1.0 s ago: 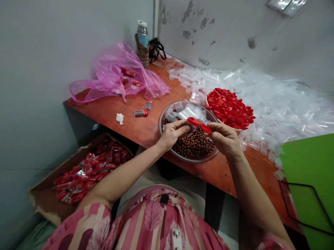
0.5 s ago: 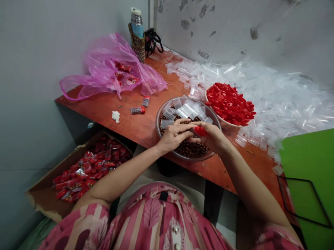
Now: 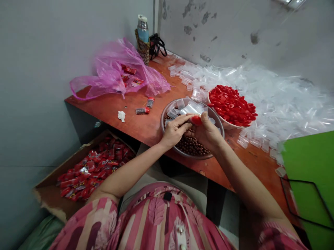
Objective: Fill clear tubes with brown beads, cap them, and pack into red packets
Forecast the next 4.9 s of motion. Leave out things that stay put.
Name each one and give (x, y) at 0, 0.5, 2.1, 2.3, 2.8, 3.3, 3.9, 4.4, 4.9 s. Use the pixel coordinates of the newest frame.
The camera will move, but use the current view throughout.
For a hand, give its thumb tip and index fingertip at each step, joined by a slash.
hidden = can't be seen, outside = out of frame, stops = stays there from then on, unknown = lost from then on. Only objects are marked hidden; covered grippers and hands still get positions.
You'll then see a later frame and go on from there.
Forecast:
bead-filled tube with red cap: (194, 123) (147, 103) (145, 104) (149, 112) (150, 116) stops
clear plastic tube: (170, 122) (169, 123) (166, 123) (169, 125) (194, 126) (191, 129) (190, 148) (186, 147) (203, 125)
left hand: (192, 123)/(196, 116) (148, 100)/(148, 96) (146, 105)/(147, 100) (146, 109)/(147, 102) (116, 110)/(122, 105) (146, 104)/(147, 96) (199, 129)/(202, 121) (194, 119)/(196, 114) (203, 130)/(205, 121)
right hand: (204, 110)/(187, 116) (172, 126)/(168, 119) (172, 127)/(168, 123) (172, 127)/(168, 124) (196, 129)/(190, 123) (187, 134)/(185, 126) (199, 126)/(196, 123) (192, 151)/(187, 142) (204, 131)/(207, 126)

